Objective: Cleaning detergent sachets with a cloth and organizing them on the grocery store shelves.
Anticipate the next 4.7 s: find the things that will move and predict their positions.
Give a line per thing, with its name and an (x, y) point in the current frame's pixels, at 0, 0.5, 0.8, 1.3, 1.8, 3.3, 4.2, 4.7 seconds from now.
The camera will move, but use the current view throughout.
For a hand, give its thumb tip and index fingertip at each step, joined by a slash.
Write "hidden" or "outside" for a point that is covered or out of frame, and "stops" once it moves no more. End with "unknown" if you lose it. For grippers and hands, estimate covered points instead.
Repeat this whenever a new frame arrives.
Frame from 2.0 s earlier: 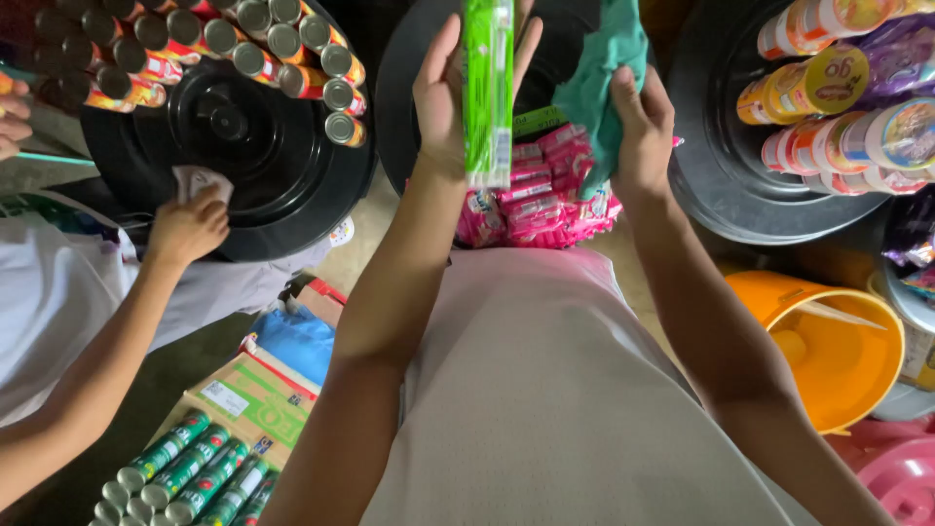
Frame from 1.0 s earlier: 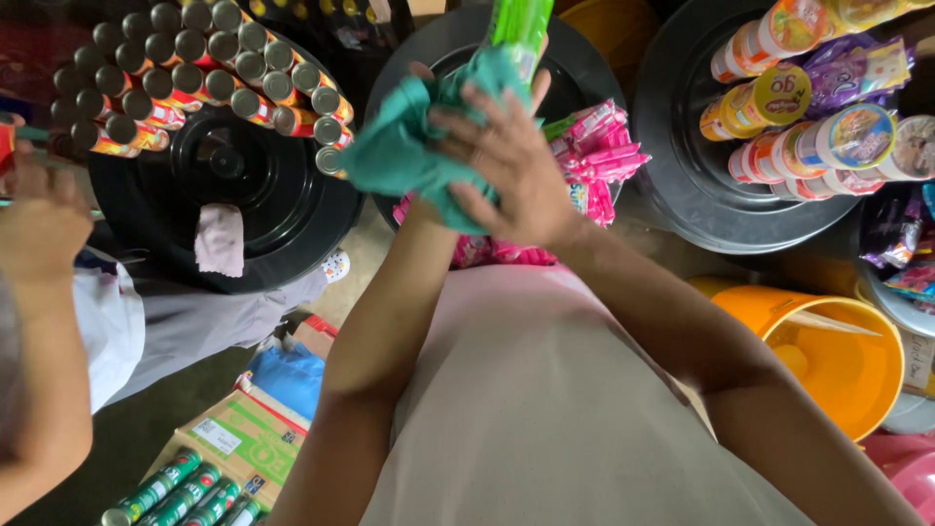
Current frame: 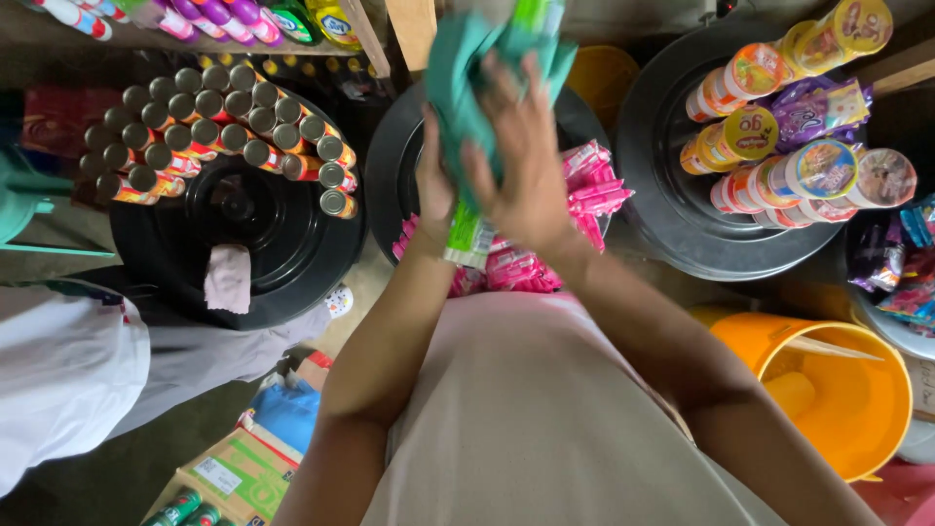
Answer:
teal cleaning cloth: (475, 80) (650, 50) (621, 83) (405, 204) (474, 125) (570, 113) (510, 127) (510, 127)
long green Surf detergent pack: (504, 117) (544, 145) (513, 139) (506, 127) (497, 141) (430, 174) (433, 137) outside
left hand: (425, 114)/(483, 91) (514, 141)/(548, 90) (498, 143)/(532, 86) (461, 84)/(550, 80) (444, 115)/(515, 102) (413, 195)/(439, 103) (446, 155)/(403, 80) outside
right hand: (472, 146)/(480, 96) outside (715, 33)/(631, 7) (423, 263)/(421, 213) (453, 192)/(466, 130) (580, 84)/(571, 84) (488, 268)/(464, 239) (512, 109)/(506, 39)

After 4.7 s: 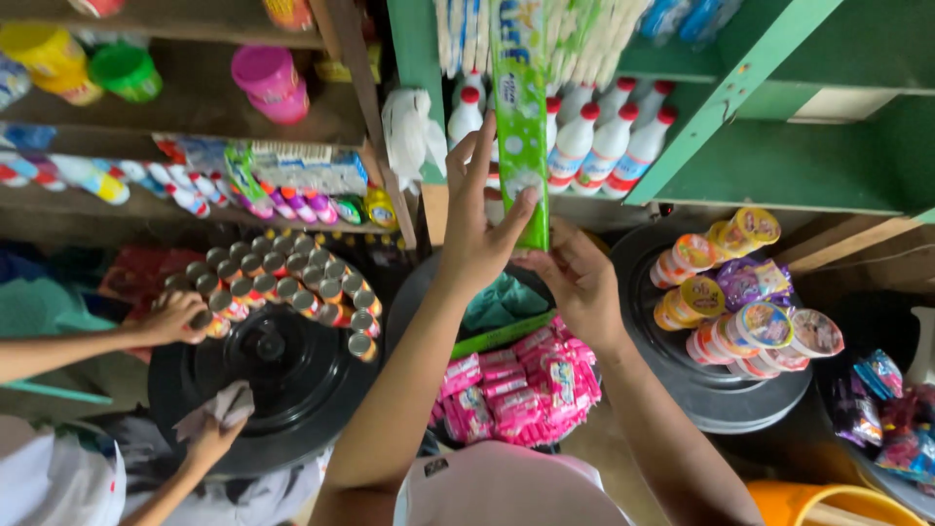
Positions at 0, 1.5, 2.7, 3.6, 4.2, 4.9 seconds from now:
teal cleaning cloth: (504, 305) (504, 305) (504, 305) (492, 299) (452, 336) (482, 303)
long green Surf detergent pack: (520, 102) outside hidden hidden hidden hidden
long green Surf detergent pack: (501, 336) (501, 336) (506, 318) (444, 303) (469, 277) (501, 274)
left hand: (536, 192)/(487, 118) outside (490, 323)/(484, 322) (434, 322)/(438, 311) (448, 296)/(469, 289) (440, 304)/(491, 287)
right hand: (528, 258)/(522, 225) outside (514, 360)/(511, 338) (497, 302)/(485, 281) (475, 339)/(448, 314) (490, 324)/(483, 285)

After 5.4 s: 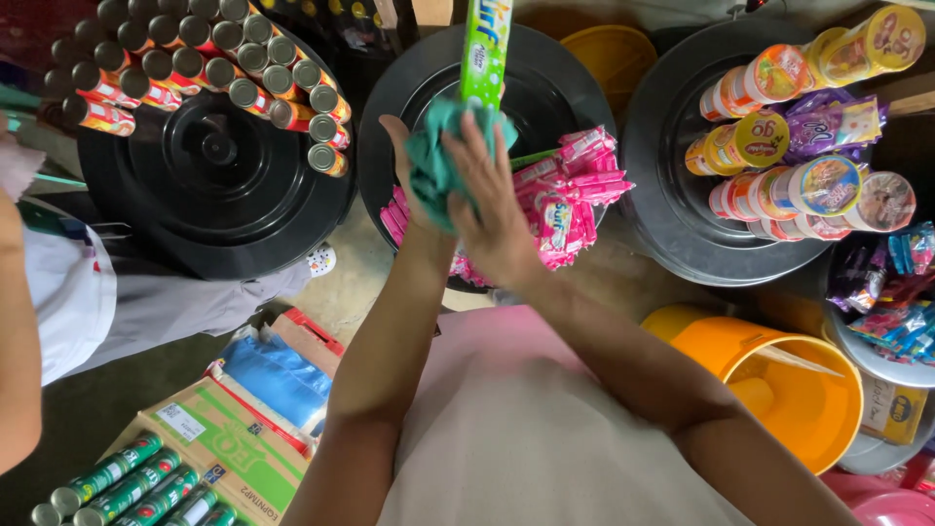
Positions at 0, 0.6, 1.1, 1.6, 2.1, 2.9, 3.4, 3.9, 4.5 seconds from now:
teal cleaning cloth: (446, 153) (443, 141) (473, 104) (495, 84) (519, 81) (600, 57) (504, 52) (511, 45) (451, 155)
long green Surf detergent pack: (479, 99) (477, 84) (497, 74) (517, 92) (536, 104) (484, 115) (506, 119) (506, 121) (449, 32)
left hand: (381, 125)/(470, 94) (381, 108)/(469, 83) (396, 110)/(481, 81) (499, 187)/(504, 148) (511, 189)/(521, 130) (457, 109)/(504, 97) (474, 128)/(515, 121) (471, 112)/(502, 104) (411, 26)/outside
right hand: (458, 195)/(449, 135) (447, 170)/(460, 108) (469, 147)/(498, 72) (487, 123)/(533, 43) (509, 112)/(579, 45) (647, 71)/(604, 37) (494, 71)/outside (498, 81)/outside (458, 197)/(461, 120)

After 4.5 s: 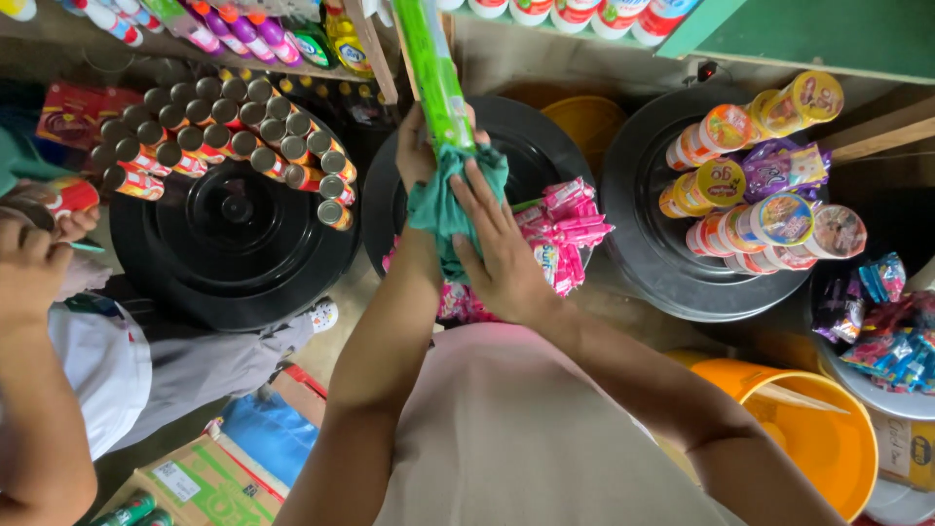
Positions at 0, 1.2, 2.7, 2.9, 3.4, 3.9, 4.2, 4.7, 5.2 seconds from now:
teal cleaning cloth: (450, 205) (503, 154) stops
long green Surf detergent pack: (444, 110) (379, 150) outside outside outside outside outside hidden hidden
long green Surf detergent pack: (398, 242) (398, 242) (398, 242) (398, 242) (398, 242) (398, 242) (398, 242) (398, 242) (502, 187)
left hand: (413, 106)/(448, 83) (359, 142)/(365, 111) outside outside outside outside outside outside (491, 200)/(488, 191)
right hand: (458, 239)/(458, 176) (496, 165)/(450, 174) outside outside outside outside outside (576, 93)/(574, 63) (538, 254)/(532, 231)

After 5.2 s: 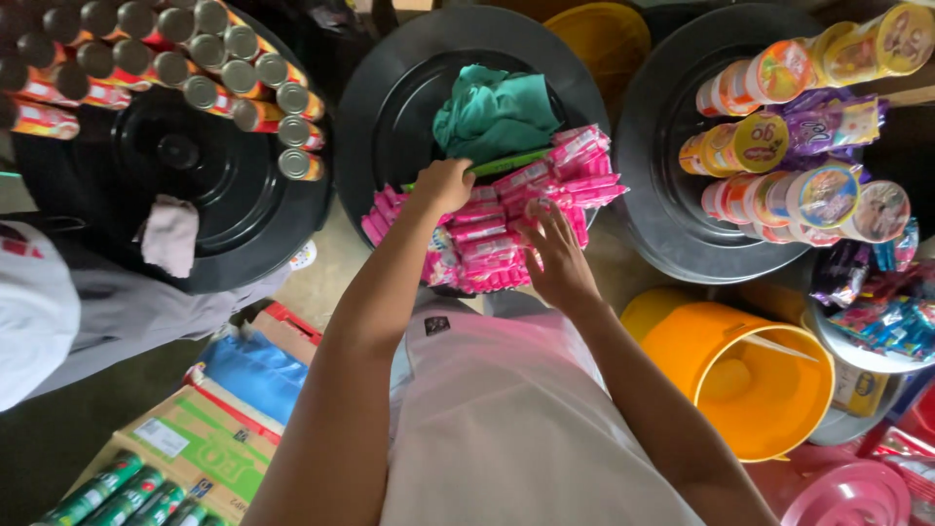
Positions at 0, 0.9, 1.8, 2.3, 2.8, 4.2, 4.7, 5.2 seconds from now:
teal cleaning cloth: (495, 114) (495, 114) (363, 164) (468, 122) (439, 131) outside (594, 60) (423, 67)
long green Surf detergent pack: (485, 168) (330, 105) (399, 112) (484, 174) (487, 181) (475, 215) (389, 216) (435, 185)
left hand: (473, 173)/(470, 160) (378, 160)/(344, 78) (397, 106)/(459, 94) (445, 129)/(499, 116) (422, 142)/(465, 136) (490, 143)/(529, 69) (401, 85)/(484, 40) (369, 57)/(441, 38)
right hand: (523, 251)/(518, 225) (467, 130)/(472, 81) (411, 219)/(399, 176) (481, 165)/(481, 111) (465, 173)/(475, 119) outside (674, 25)/outside (428, 118)/(445, 43)

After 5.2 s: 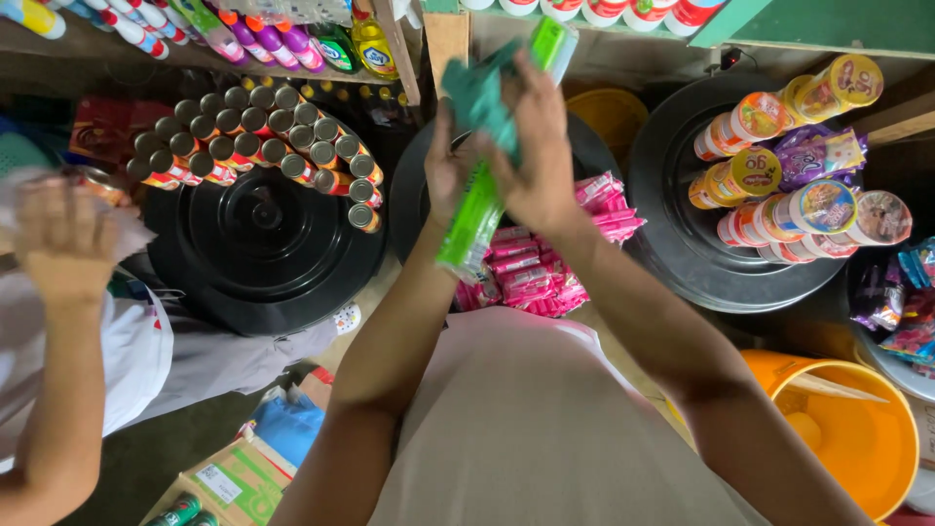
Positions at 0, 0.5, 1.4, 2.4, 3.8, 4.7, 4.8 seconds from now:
teal cleaning cloth: (482, 99) (475, 88) (423, 164) (499, 171) stops
long green Surf detergent pack: (500, 153) (491, 149) (469, 107) (409, 147) outside outside outside
left hand: (437, 110)/(488, 91) (417, 109)/(472, 82) (414, 105)/(467, 86) (380, 108)/(404, 76) outside unknown
right hand: (484, 135)/(496, 82) (478, 131)/(500, 90) (443, 212)/(441, 154) (515, 224)/(512, 178) outside outside outside

